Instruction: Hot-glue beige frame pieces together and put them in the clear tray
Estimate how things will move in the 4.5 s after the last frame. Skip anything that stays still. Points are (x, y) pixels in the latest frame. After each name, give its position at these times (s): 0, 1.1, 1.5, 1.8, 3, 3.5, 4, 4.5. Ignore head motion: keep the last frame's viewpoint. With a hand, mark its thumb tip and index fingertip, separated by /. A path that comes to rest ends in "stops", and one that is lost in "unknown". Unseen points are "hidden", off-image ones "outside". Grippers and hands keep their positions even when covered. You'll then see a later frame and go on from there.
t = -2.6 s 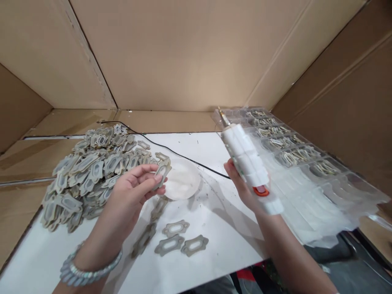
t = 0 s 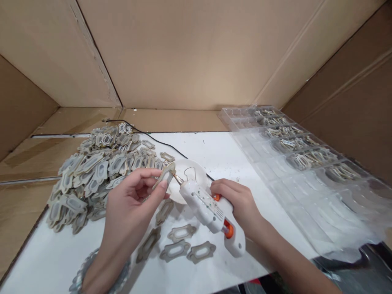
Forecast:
white hot glue gun: (211, 214) (235, 184) (237, 182) (238, 183) (238, 184) (236, 202) (232, 206) (243, 189)
beige frame piece: (165, 177) (157, 172) (160, 174) (160, 175) (157, 181) (161, 185) (160, 182) (166, 185)
left hand: (169, 180)/(160, 175) (157, 171)/(153, 173) (154, 178)/(163, 172) (154, 178)/(162, 172) (162, 180)/(158, 162) (167, 188)/(145, 180) (163, 191)/(148, 187) (169, 188)/(153, 203)
right hand: (214, 189)/(212, 201) (236, 186)/(229, 184) (232, 184)/(230, 184) (228, 183)/(230, 183) (235, 186)/(230, 185) (228, 193)/(224, 194) (224, 196)/(222, 198) (225, 189)/(224, 192)

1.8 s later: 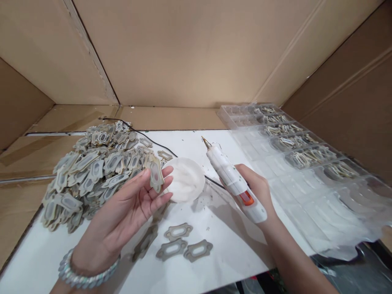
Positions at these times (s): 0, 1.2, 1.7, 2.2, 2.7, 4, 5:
white hot glue gun: (235, 181) (235, 183) (234, 201) (230, 205) (241, 188) (241, 206) (220, 215)
beige frame piece: (156, 174) (152, 180) (156, 184) (155, 181) (162, 184) (165, 177) (165, 179)
left hand: (150, 177)/(158, 171) (156, 179)/(154, 160) (162, 187)/(139, 180) (159, 190)/(142, 187) (164, 187)/(147, 202) (161, 183)/(164, 186) (161, 186)/(164, 192)
right hand: (225, 181)/(227, 182) (232, 185)/(227, 184) (225, 192)/(221, 192) (221, 194)/(219, 197) (222, 187)/(221, 191) (224, 191)/(219, 193) (216, 208)/(213, 210)

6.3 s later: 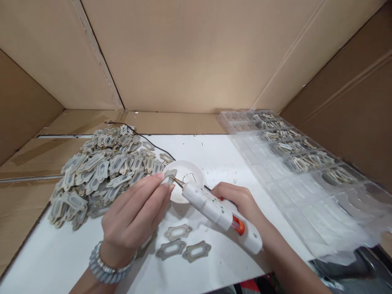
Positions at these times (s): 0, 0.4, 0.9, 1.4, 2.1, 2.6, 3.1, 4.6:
white hot glue gun: (218, 213) (220, 212) (222, 196) (243, 171) (240, 169) (240, 163) (254, 170) (244, 224)
beige frame piece: (168, 178) (169, 177) (170, 177) (139, 199) (92, 233) (89, 230) hidden hidden
beige frame piece: (163, 212) (163, 212) (163, 212) (163, 212) (163, 212) (164, 209) (194, 183) (166, 175)
right hand: (214, 210)/(214, 211) (215, 209)/(216, 212) (217, 205)/(228, 209) (230, 179)/(232, 181) (228, 178)/(227, 174) (227, 178)/(230, 173) (229, 180)/(232, 179) (223, 204)/(217, 206)

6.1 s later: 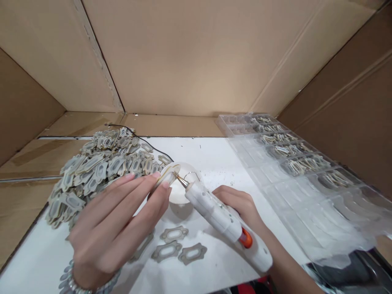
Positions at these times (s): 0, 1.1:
white hot glue gun: (224, 220) (231, 202)
right hand: (213, 205)/(213, 215) (217, 197)/(225, 209)

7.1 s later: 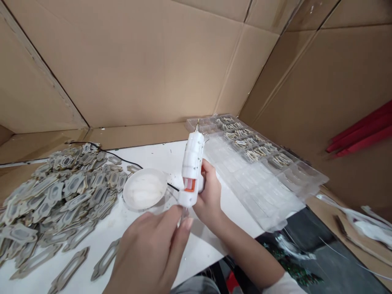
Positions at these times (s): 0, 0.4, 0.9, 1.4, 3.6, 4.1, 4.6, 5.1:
white hot glue gun: (193, 166) (216, 150) (200, 157) (189, 173) (178, 168) (189, 169) (195, 161) (196, 162)
beige frame piece: (69, 270) (69, 270) (66, 274) (63, 277) (84, 274) (154, 204) (177, 205) (178, 215)
long translucent glue stick: (183, 217) (276, 261) (295, 197) (273, 181) hidden (232, 211) (241, 208) (252, 204)
left hand: (188, 220)/(184, 227) (178, 182)/(175, 183) unknown
right hand: (187, 183)/(192, 162) (201, 156)/(203, 155) (191, 170)/(187, 170) (190, 192)/(177, 193) (176, 195)/(181, 183) (169, 207)/(174, 183) (186, 202)/(178, 182) (185, 199)/(178, 182)

